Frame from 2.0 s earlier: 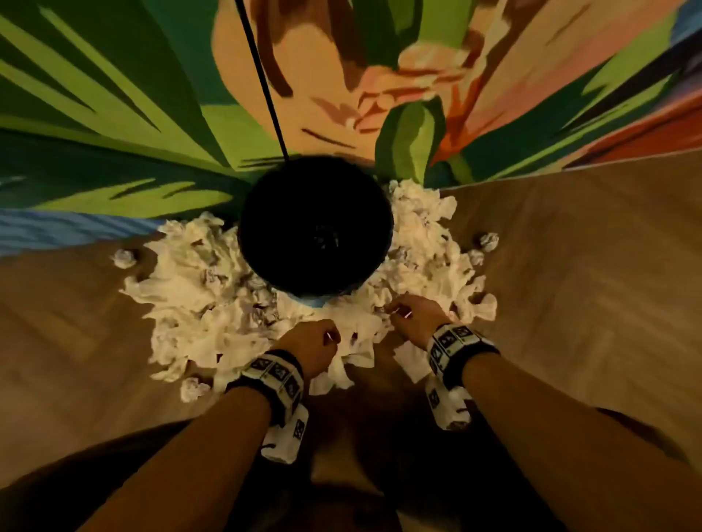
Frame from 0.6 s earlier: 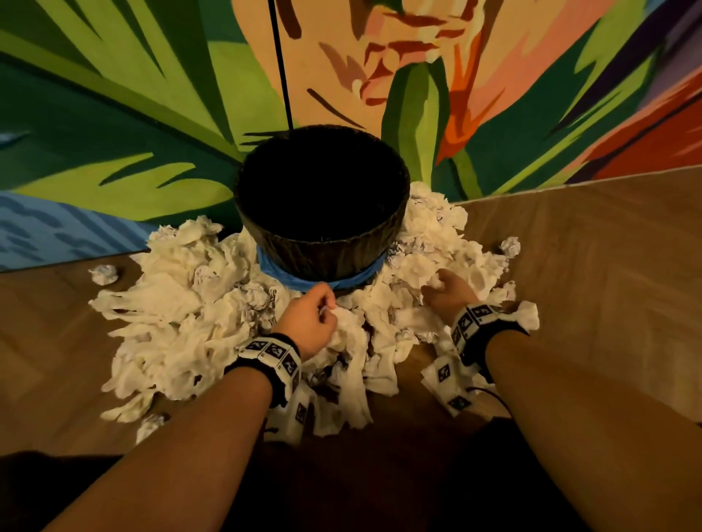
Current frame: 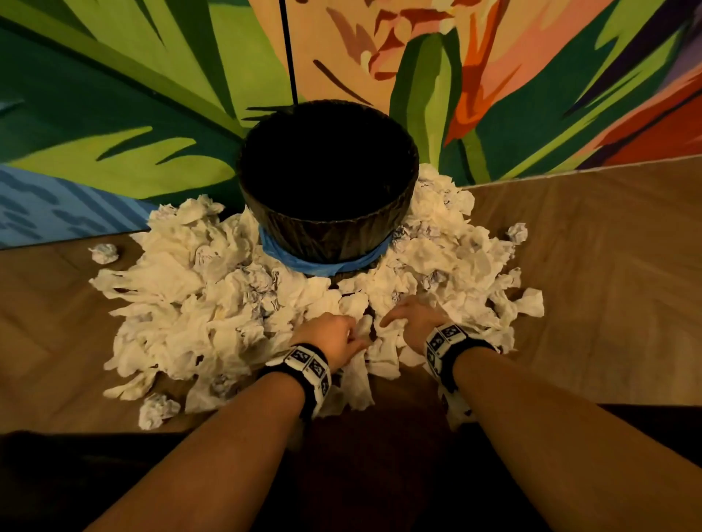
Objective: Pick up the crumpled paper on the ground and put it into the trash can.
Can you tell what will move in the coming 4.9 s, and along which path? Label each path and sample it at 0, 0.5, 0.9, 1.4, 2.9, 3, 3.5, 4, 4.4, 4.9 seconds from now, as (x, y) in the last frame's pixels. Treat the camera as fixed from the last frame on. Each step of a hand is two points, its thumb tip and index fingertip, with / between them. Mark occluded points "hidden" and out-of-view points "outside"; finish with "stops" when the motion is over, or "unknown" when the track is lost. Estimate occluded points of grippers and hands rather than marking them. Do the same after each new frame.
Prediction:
small white paper wad: (358, 329) (359, 340) (393, 279) (339, 113) hidden hidden hidden hidden hidden hidden
small white paper wad: (397, 327) (401, 310) (429, 275) (464, 122) hidden hidden hidden hidden hidden hidden
crumpled white tissue: hidden hidden hidden hidden hidden hidden (315, 330) (324, 318) (299, 292) (324, 310)
crumpled white tissue: hidden hidden hidden hidden hidden hidden (348, 320) (360, 305) (382, 287) (364, 297)
left hand: (370, 339)/(350, 339) (347, 344)/(345, 340) (386, 289)/(390, 291) (331, 110)/(348, 120) (335, 257)/(323, 274) (337, 282)/(331, 293) (320, 350)/(318, 324) (327, 320)/(322, 315) (279, 274)/(283, 273) (342, 333)/(339, 292)
right hand: (421, 330)/(381, 322) (408, 320)/(391, 309) (424, 278)/(423, 274) (439, 102)/(428, 127) (446, 227)/(463, 248) (425, 262)/(435, 279) (352, 333)/(342, 302) (358, 295)/(361, 299) (379, 293)/(370, 284) (370, 292)/(360, 296)

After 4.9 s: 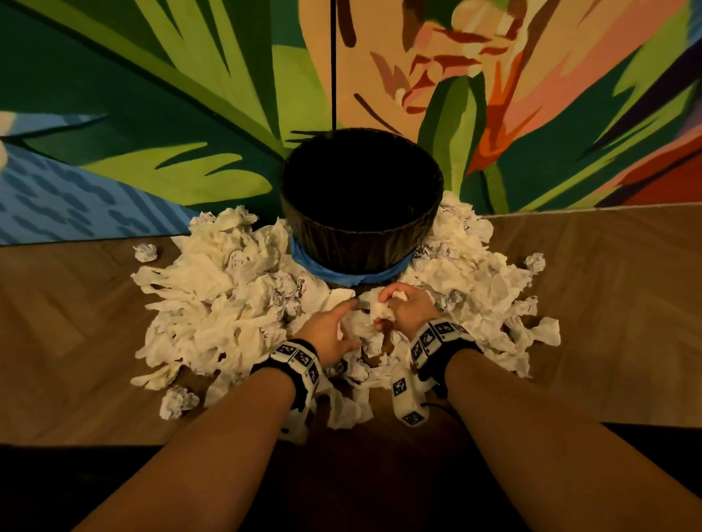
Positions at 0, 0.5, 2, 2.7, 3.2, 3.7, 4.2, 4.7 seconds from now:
crumpled white tissue: (344, 318) (343, 319) (341, 176) hidden hidden hidden hidden hidden
crumpled white tissue: (384, 308) (415, 305) (425, 160) hidden hidden hidden hidden hidden
crumpled white tissue strip: (347, 409) (347, 409) (347, 409) (347, 409) (348, 408) (325, 360) (291, 334) (307, 358)
crumpled white tissue strip: hidden hidden (393, 378) (393, 378) (380, 380) (373, 383) (399, 326) (363, 363)
left hand: (360, 341)/(359, 303) (344, 323)/(335, 325) (337, 182)/(343, 159) (274, 233)/(284, 239) (340, 396)/(344, 388) (329, 355)/(326, 352) (303, 324)/(298, 332) (314, 351)/(309, 342)
right hand: (390, 304)/(380, 306) (402, 315)/(400, 307) (437, 147)/(418, 146) (482, 212)/(480, 211) (393, 385)/(384, 365) (393, 377)/(391, 381) (392, 318)/(401, 313) (353, 384)/(354, 355)

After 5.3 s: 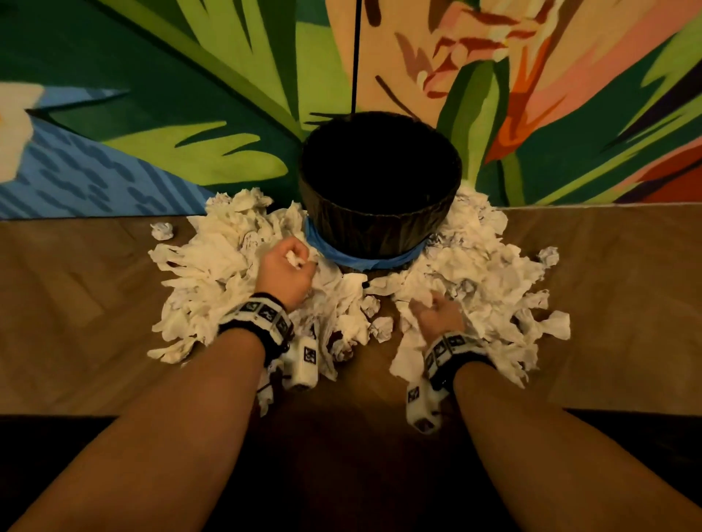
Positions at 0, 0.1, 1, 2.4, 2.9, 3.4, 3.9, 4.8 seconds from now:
crumpled white tissue strip: (298, 261) (294, 225) (368, 165) hidden hidden hidden hidden hidden
crumpled white tissue strip: (422, 301) (445, 276) (404, 170) hidden hidden hidden hidden hidden
handful of crumpled paper: hidden hidden hidden (306, 298) (283, 251) (277, 266) (316, 296) (313, 333)
handful of crumpled paper: (381, 328) (381, 328) (381, 328) (384, 344) (381, 329) (365, 338) (386, 332) (400, 315)
left hand: (307, 263)/(306, 261) (282, 222)/(285, 220) (363, 174)/(358, 133) (321, 301)/(318, 297) (298, 244)/(285, 245) (290, 258)/(285, 267) (307, 306)/(325, 301) (313, 356)/(321, 333)
right hand: (411, 298)/(428, 289) (446, 263)/(443, 265) (392, 179)/(382, 161) (387, 353)/(382, 333) (367, 338)/(377, 323) (358, 346)/(365, 334) (383, 326)/(381, 326) (386, 325)/(404, 308)

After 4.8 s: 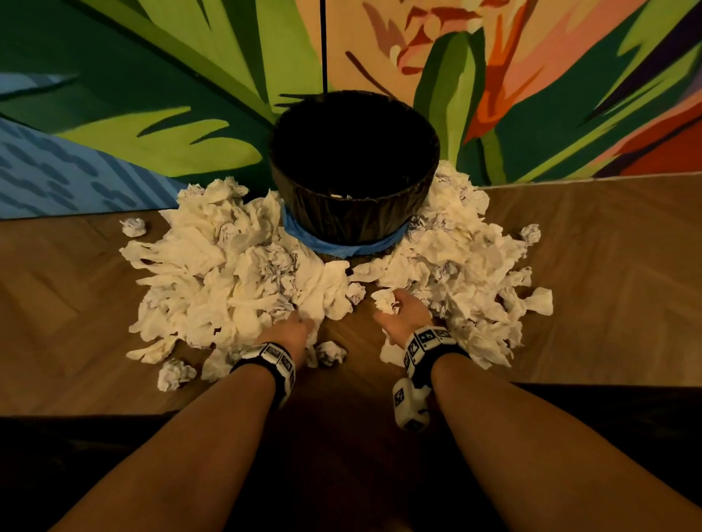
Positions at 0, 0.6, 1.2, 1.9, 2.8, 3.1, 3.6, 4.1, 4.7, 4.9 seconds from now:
handful of crumpled paper: (298, 324) (344, 161) (344, 139) hidden hidden hidden hidden hidden hidden hidden
handful of crumpled paper: (385, 301) (443, 198) (387, 126) hidden hidden hidden hidden hidden hidden hidden
crumpled paper ball: (175, 375) hidden hidden hidden (184, 369) (192, 365) (209, 341) (211, 325) hidden hidden
twisted white tissue: hidden hidden hidden hidden (228, 366) (238, 382) (264, 331) (271, 305) (291, 305) (333, 299)
left hand: (300, 346)/(307, 322) (348, 166)/(361, 145) (342, 143)/(339, 115) (277, 144)/(287, 149) (203, 376)/(197, 365) (214, 377)/(202, 369) (241, 326)/(233, 337) (226, 307)/(232, 306) (233, 312)/(221, 323) (231, 353)/(210, 355)
right hand: (372, 311)/(390, 292) (452, 172)/(442, 196) (379, 152)/(394, 111) (461, 183)/(465, 184) (236, 400)/(230, 383) (246, 389)/(250, 378) (274, 326)/(265, 315) (290, 308)/(289, 306) (300, 298)/(288, 292) (311, 303)/(319, 301)

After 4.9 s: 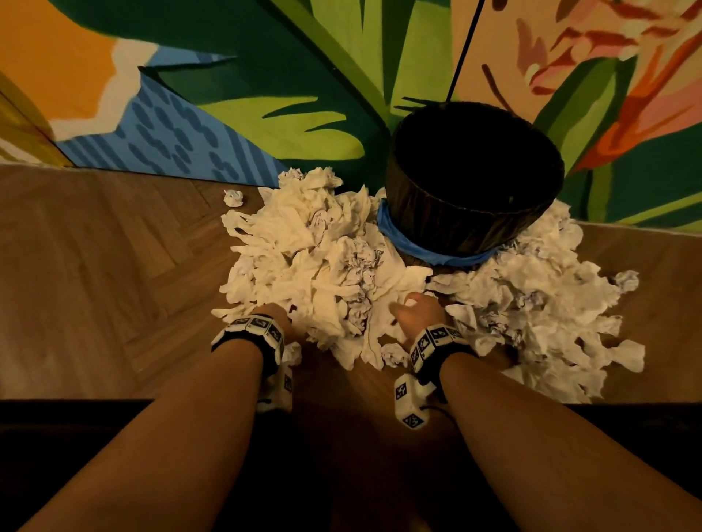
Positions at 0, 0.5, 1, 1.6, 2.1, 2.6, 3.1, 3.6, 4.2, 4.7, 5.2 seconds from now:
crumpled paper ball: hidden hidden (270, 269) (489, 113) (484, 163) (503, 197) hidden hidden hidden hidden hidden
crumpled paper ball: (394, 354) (390, 355) (400, 328) (562, 121) (543, 140) (520, 162) hidden hidden hidden hidden hidden
twisted white tissue: (408, 303) hidden hidden (537, 180) (513, 166) (504, 196) hidden hidden hidden hidden hidden
wide white tissue sheet: (532, 388) (532, 388) (532, 388) (532, 388) (532, 388) (532, 388) (532, 388) (549, 387) (489, 353) (535, 332) (479, 369)
long white tissue strip: (466, 355) (466, 355) (466, 355) (466, 355) (466, 355) (466, 355) (466, 355) (466, 355) (457, 347) (438, 325) (447, 369)
left hand: (305, 331)/(284, 329) (300, 353)/(291, 344) (285, 277)/(272, 277) (466, 130)/(468, 108) (476, 168)/(477, 155) (517, 134)/(519, 136) (562, 276)/(568, 279) (440, 376)/(468, 367) (460, 350)/(451, 344) (437, 320)/(444, 328) (441, 368)/(455, 359)
right hand: (389, 301)/(395, 301) (389, 365)/(389, 343) (393, 338)/(382, 327) (552, 145)/(554, 110) (529, 151)/(553, 120) (529, 183)/(554, 125) (559, 269)/(562, 256) (500, 397)/(496, 368) (493, 348)/(486, 356) (529, 332)/(539, 322) (478, 397)/(474, 370)

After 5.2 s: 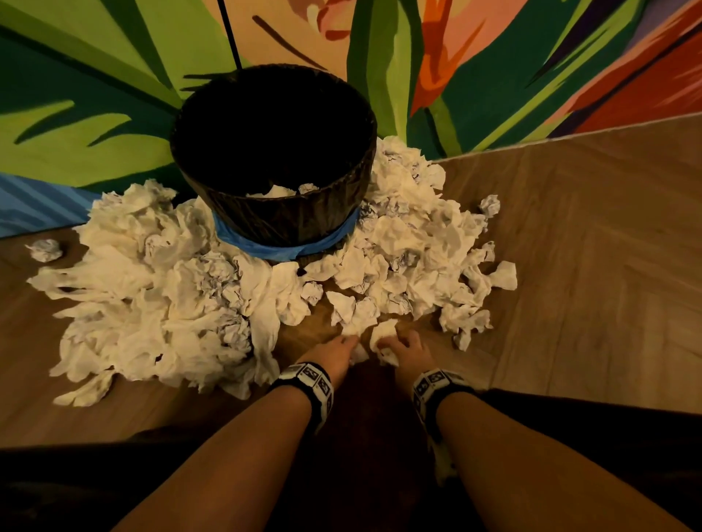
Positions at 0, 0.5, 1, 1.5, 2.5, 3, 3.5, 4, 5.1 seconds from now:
wide white tissue sheet: (385, 338) (414, 323) (441, 143) (338, 81) (291, 177) stops
long white tissue strip: (356, 350) (356, 327) (358, 182) (249, 100) (257, 184) stops
crumpled paper ball: hidden hidden (386, 351) (386, 351) (386, 351) (376, 346) (349, 332) (364, 371) (411, 253)
crumpled paper ball: hidden hidden hidden (329, 331) (334, 319) (336, 315) (331, 334) (317, 295) (344, 306)
left hand: (342, 357)/(357, 340) (344, 332)/(346, 318) (357, 185)/(367, 180) (237, 101)/(244, 93) (384, 268)/(389, 269) (327, 347)/(349, 313) (333, 342)/(331, 330) (329, 295)/(310, 282) (355, 315)/(355, 298)
right hand: (385, 370)/(377, 344) (407, 336)/(402, 325) (425, 160)/(425, 148) (326, 77)/(339, 64) (394, 264)/(400, 246) (374, 359)/(366, 334) (368, 350)/(349, 319) (362, 370)/(355, 344) (415, 220)/(408, 234)

